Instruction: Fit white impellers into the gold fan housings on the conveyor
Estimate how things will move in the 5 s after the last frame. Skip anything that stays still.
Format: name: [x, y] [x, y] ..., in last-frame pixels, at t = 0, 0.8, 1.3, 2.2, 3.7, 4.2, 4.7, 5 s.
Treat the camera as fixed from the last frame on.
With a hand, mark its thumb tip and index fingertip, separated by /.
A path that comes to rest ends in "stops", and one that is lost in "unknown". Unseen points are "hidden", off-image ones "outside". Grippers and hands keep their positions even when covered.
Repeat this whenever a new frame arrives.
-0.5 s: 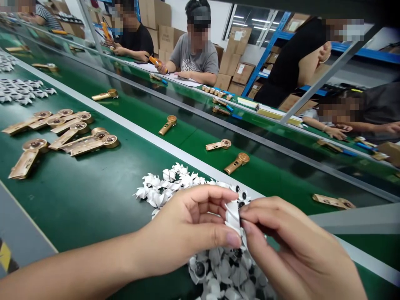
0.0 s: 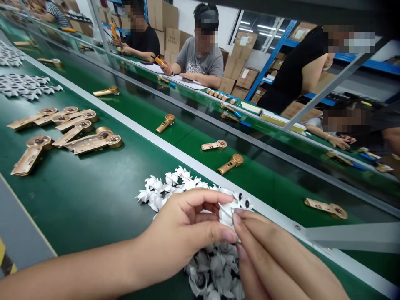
white impeller: [227, 215] [206, 177] [234, 200] [234, 198] [164, 121] stops
gold fan housing: [214, 146] [243, 152] [251, 207] [247, 204] [152, 117] stops
white impeller: hidden hidden hidden hidden hidden hidden [243, 223] [262, 248]
left hand: [239, 232]/[234, 200] [197, 169]/[195, 152] [225, 224]/[227, 187] [217, 213]/[222, 180] unknown
right hand: [250, 242]/[232, 223] [242, 154]/[249, 126] [233, 229]/[231, 186] [228, 217]/[227, 183] [295, 270]/[286, 275] [298, 277]/[287, 277] [299, 248]/[297, 257] [274, 243]/[271, 254]

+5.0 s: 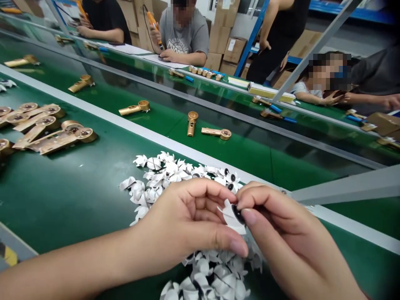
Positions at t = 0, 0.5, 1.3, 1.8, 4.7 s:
white impeller: [233, 217] [219, 208] [187, 169] [169, 148] hidden
gold fan housing: [216, 133] [216, 133] [216, 133] [209, 122] [137, 106]
left hand: [246, 254]/[235, 206] [234, 231]/[224, 196] [192, 167]/[201, 160] [178, 153]/[176, 137] [218, 213]/[222, 180]
right hand: [246, 210]/[242, 221] [259, 232]/[233, 222] [207, 130]/[209, 125] [202, 126]/[204, 116] [289, 251]/[289, 259]

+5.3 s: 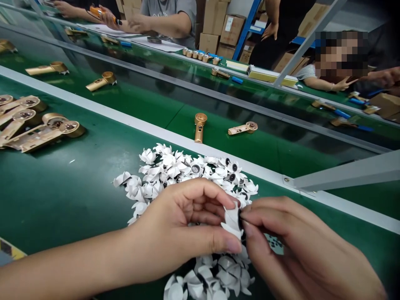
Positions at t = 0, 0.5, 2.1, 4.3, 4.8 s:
white impeller: [233, 222] [218, 197] [214, 215] hidden hidden
gold fan housing: [242, 128] [242, 128] [220, 244] [106, 91] [106, 91]
left hand: [241, 252]/[232, 211] [230, 213]/[216, 189] [216, 245]/[237, 197] unknown
right hand: [252, 229]/[243, 224] [245, 190]/[231, 168] [218, 261]/[215, 171] [246, 136]/[251, 139] [283, 242]/[271, 239]

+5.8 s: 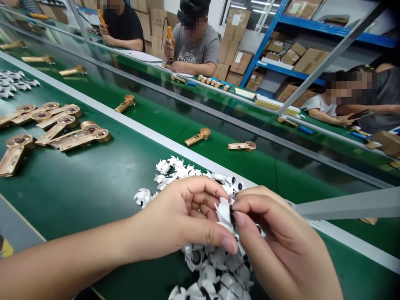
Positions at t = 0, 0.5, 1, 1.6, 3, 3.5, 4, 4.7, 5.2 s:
white impeller: [225, 214] [209, 188] [192, 159] [219, 209] hidden hidden hidden hidden hidden
gold fan housing: [242, 146] [242, 146] [230, 135] [217, 226] [246, 166] [159, 114] stops
white impeller: hidden hidden hidden hidden hidden [162, 165] [147, 159] [213, 203] [209, 192]
left hand: [236, 252]/[224, 204] [224, 207]/[213, 188] [198, 163]/[199, 152] [223, 239]/[230, 198] [164, 159]/[172, 139] [164, 164]/[164, 160] [162, 159]/[148, 154] [217, 224]/[218, 190] [212, 205]/[214, 178]
right hand: [238, 215]/[238, 223] [233, 203]/[220, 188] [234, 138]/[244, 122] [228, 246]/[224, 176] [242, 152]/[250, 157] [287, 219]/[287, 217] [280, 239]/[277, 245] [228, 205]/[225, 214] [240, 189]/[230, 183]

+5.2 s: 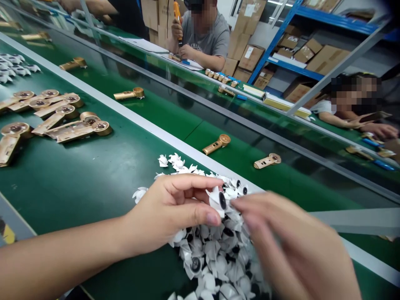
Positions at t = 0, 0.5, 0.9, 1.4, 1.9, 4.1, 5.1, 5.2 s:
white impeller: [217, 201] [208, 179] [212, 203] [207, 201] [207, 199] hidden hidden hidden
gold fan housing: [267, 161] [264, 157] [233, 197] [232, 197] [229, 198] [187, 126] stops
white impeller: hidden hidden hidden hidden hidden [211, 180] [222, 221] [222, 222]
left hand: [220, 217]/[224, 186] [213, 193]/[211, 170] [217, 234]/[213, 191] [214, 224]/[207, 184] [213, 226]/[199, 185] [224, 205]/[226, 183] [229, 256]/[222, 215] [229, 258]/[223, 218]
right hand: [251, 198]/[239, 190] [258, 163]/[256, 167] [237, 217]/[238, 203] [232, 216]/[243, 200] [231, 222]/[237, 190] [280, 235]/[279, 245] [236, 229]/[233, 228] [237, 228]/[234, 228]

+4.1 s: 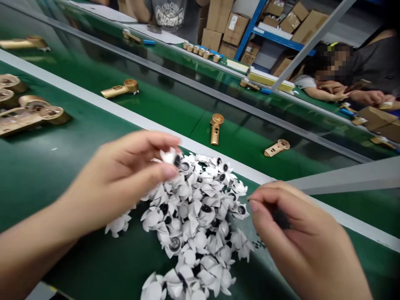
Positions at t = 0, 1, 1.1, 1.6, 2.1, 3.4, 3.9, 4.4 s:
white impeller: [171, 158] [186, 200] [185, 201] [172, 181] [153, 165] [153, 179] [155, 178] [154, 176]
gold fan housing: [277, 148] [277, 148] [277, 148] [277, 148] [236, 121] [178, 173] [181, 173] [183, 173]
left hand: [187, 183]/[190, 159] [191, 235]/[186, 194] [191, 237]/[187, 197] [183, 202]/[174, 175] [159, 185]/[154, 160] [155, 226]/[146, 173] [158, 220]/[149, 176] [162, 203]/[152, 174]
right hand: [252, 205]/[251, 214] [204, 206]/[201, 205] [205, 205]/[201, 205] [227, 146]/[232, 129] [231, 131]/[236, 135] [193, 196]/[198, 153] unknown

